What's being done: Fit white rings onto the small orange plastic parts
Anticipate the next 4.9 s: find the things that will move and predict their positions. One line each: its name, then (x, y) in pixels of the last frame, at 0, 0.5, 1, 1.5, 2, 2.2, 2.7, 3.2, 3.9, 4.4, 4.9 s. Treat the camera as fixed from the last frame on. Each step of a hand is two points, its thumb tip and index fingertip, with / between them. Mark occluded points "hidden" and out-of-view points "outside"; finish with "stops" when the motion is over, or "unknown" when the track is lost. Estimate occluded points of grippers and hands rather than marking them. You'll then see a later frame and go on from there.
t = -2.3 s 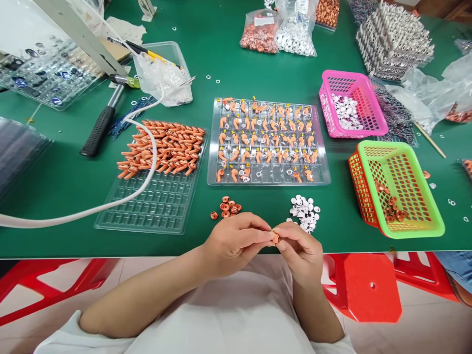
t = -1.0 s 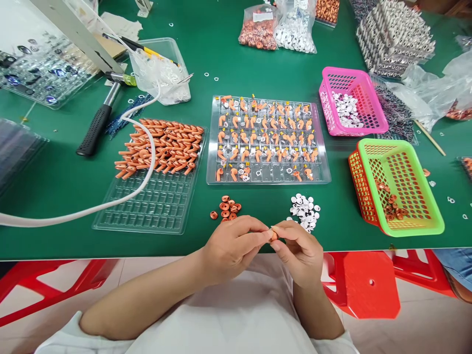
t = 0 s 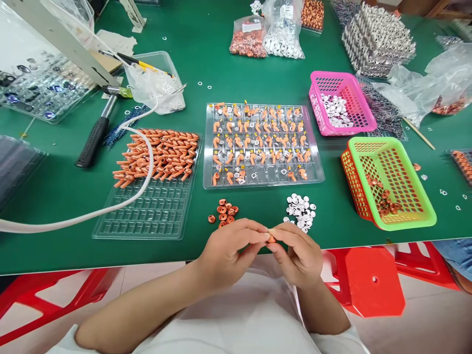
orange earbud shell with cap: (271, 238) (267, 241) (267, 244) (262, 233) (266, 238) (267, 242) (266, 239) (268, 240) (265, 240) stops
left hand: (261, 239)/(271, 238) (271, 240)/(265, 244) (272, 242)/(264, 246) (270, 244)/(266, 238) (267, 244)/(273, 241) (263, 249)/(275, 243) (257, 245)/(274, 241) (258, 244)/(275, 240) (267, 241)/(261, 238) (267, 236)/(256, 239) (263, 236)/(257, 233)
right hand: (273, 243)/(270, 233) (274, 246)/(267, 237) (277, 247)/(265, 240) (275, 244)/(269, 227) (268, 246)/(266, 236) (269, 247)/(270, 238) (265, 246)/(261, 232) (270, 246)/(265, 235) (267, 244)/(261, 233) (261, 245)/(259, 229) (265, 243)/(260, 226)

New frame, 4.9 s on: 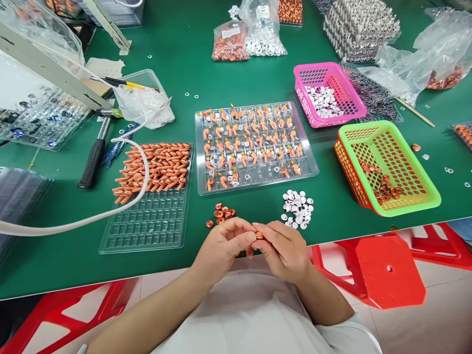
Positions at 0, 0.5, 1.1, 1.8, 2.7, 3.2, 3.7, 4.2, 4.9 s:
orange earbud shell with cap: (259, 236) (257, 237) (255, 240) (259, 228) (251, 229) (140, 198) (123, 199) (127, 193) hidden
left hand: (256, 235)/(252, 234) (265, 253)/(264, 226) (262, 253)/(262, 229) (256, 242)/(254, 221) (250, 235)/(250, 231) (136, 205)/(140, 199) (126, 200)/(130, 203) (130, 196)/(130, 206) (230, 181)/(231, 179)
right hand: (260, 242)/(251, 226) (262, 244)/(253, 227) (259, 246)/(251, 231) (254, 231)/(255, 231) (250, 240)/(252, 236) (262, 238)/(257, 237) (260, 234)/(253, 230) stops

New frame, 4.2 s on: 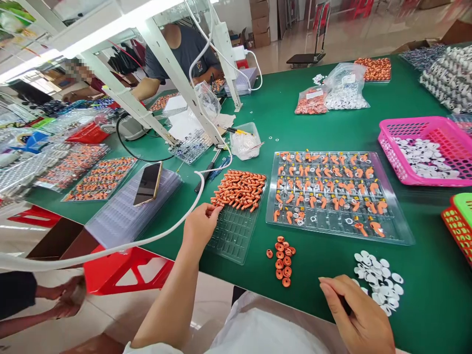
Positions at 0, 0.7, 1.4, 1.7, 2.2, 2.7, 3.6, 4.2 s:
orange earbud shell with wired parts: (289, 217) (294, 211) (300, 205) (304, 205) (306, 212) (332, 252) (363, 273) (335, 285)
orange earbud shell with wired parts: (301, 216) (301, 216) (303, 215) (310, 219) (314, 219) (334, 264) stops
left hand: (220, 206)/(217, 213) (299, 219)/(299, 217) (309, 211)/(304, 207) (314, 208)/(305, 204) (312, 209)/(302, 204) (330, 254)/(323, 244) (313, 248)/(319, 238) (330, 287)/(332, 279)
right hand: (325, 289)/(318, 287) (327, 289)/(319, 285) (327, 291)/(321, 288) (328, 292)/(318, 287) (339, 274)/(333, 260) (332, 259)/(331, 250) (362, 282)/(363, 274) (339, 293)/(334, 286)

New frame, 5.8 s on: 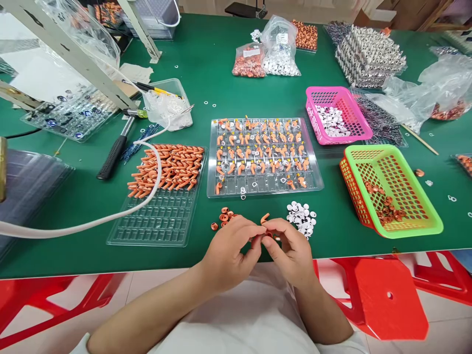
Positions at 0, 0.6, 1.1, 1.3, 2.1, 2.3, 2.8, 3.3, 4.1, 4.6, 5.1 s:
orange earbud shell with wired parts: (268, 234) (269, 237) (275, 242) (277, 248) (273, 255) (274, 252) (294, 248) (334, 248) (308, 255) (273, 253) (271, 238)
left hand: (259, 237)/(268, 234) (259, 237)/(268, 236) (265, 238)/(268, 241) (273, 246)/(267, 245) (262, 246)/(259, 256) (256, 241)/(255, 250) (234, 184)/(238, 185) (264, 194)/(264, 190) (287, 222)/(288, 222) (263, 235)/(273, 227) (261, 242)/(264, 239)
right hand: (265, 241)/(263, 229) (271, 238)/(268, 241) (274, 243)/(272, 246) (273, 250)/(270, 250) (269, 255)/(265, 255) (271, 251)/(268, 253) (291, 248)/(289, 251) (328, 245)/(328, 246) (301, 251)/(301, 253) (272, 252)/(267, 254) (271, 239)/(270, 244)

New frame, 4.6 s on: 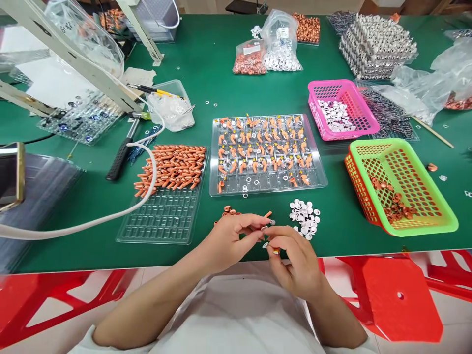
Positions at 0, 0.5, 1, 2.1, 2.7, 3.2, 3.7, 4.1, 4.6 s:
orange earbud shell with wired parts: (275, 251) (272, 236) (268, 232) (269, 231) (266, 236) (263, 240) (267, 240) (262, 241) (253, 248)
left hand: (264, 233)/(274, 226) (262, 240)/(265, 237) (258, 234)/(264, 232) (262, 235)/(266, 231) (261, 235)/(263, 232) (257, 234)/(262, 240) (262, 235)/(268, 233) (257, 237)/(265, 237) (248, 250)/(255, 241)
right hand: (274, 250)/(268, 252) (273, 237)/(271, 242) (268, 232)/(268, 239) (268, 232)/(268, 238) (268, 240)/(266, 237) (266, 241)/(263, 240) (271, 237)/(269, 236) (268, 243)/(266, 231) (263, 250)/(254, 250)

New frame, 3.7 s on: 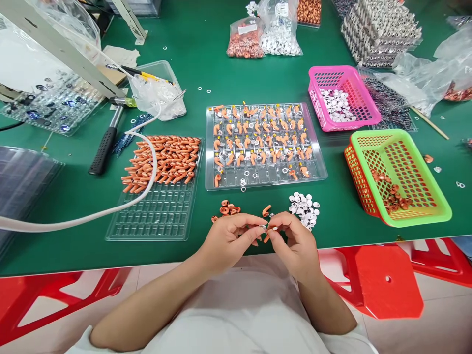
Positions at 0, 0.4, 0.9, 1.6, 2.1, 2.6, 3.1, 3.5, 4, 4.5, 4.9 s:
orange earbud shell with wired parts: (268, 234) (263, 236) (254, 243) (274, 245) (276, 245) (275, 245) (269, 244) (268, 236) (281, 227) (280, 224) (275, 230)
round orange cap: hidden hidden hidden hidden hidden hidden (246, 219) (255, 221) (269, 228) (269, 228) (263, 226)
left hand: (263, 230)/(268, 228) (257, 232)/(265, 231) (248, 245)/(255, 236) (238, 209)/(239, 212) (234, 208)/(238, 209) (230, 218)/(234, 226) (249, 213)/(256, 210) (264, 221)/(268, 214) (271, 233)/(272, 224) (271, 234)/(274, 225) (266, 232)/(270, 225)
right hand: (272, 232)/(270, 230) (268, 237)/(267, 226) (264, 245)/(255, 245) (274, 243)/(272, 249) (271, 243)/(269, 249) (269, 243)/(268, 248) (265, 242)/(262, 244) (267, 237)/(263, 239) (280, 228)/(280, 232) stops

